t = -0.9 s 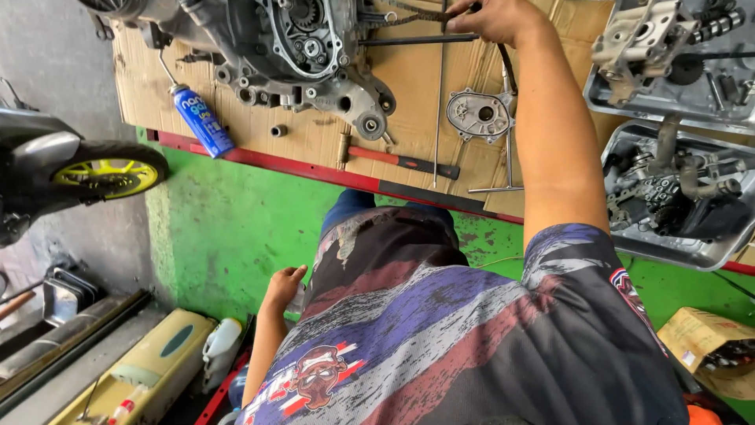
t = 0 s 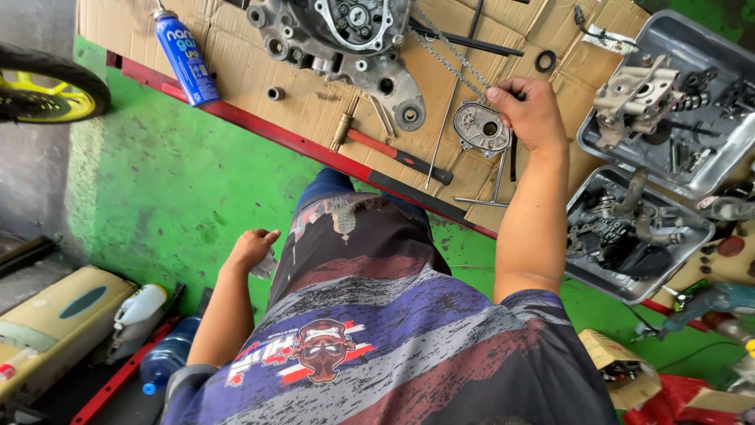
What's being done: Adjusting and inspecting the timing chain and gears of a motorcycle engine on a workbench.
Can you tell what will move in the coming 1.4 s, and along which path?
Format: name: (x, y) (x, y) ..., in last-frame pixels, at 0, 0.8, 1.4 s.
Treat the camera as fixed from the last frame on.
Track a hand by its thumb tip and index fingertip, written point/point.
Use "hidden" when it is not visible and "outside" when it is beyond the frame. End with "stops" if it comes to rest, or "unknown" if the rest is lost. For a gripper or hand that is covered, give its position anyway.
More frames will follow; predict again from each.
curved black chain guide: (514, 139) (560, 38) (514, 11)
left hand: (279, 230)/(272, 239) (260, 204)/(257, 212) (257, 209)/(256, 218)
right hand: (490, 91)/(491, 100) outside/(638, 0) outside/(566, 0)

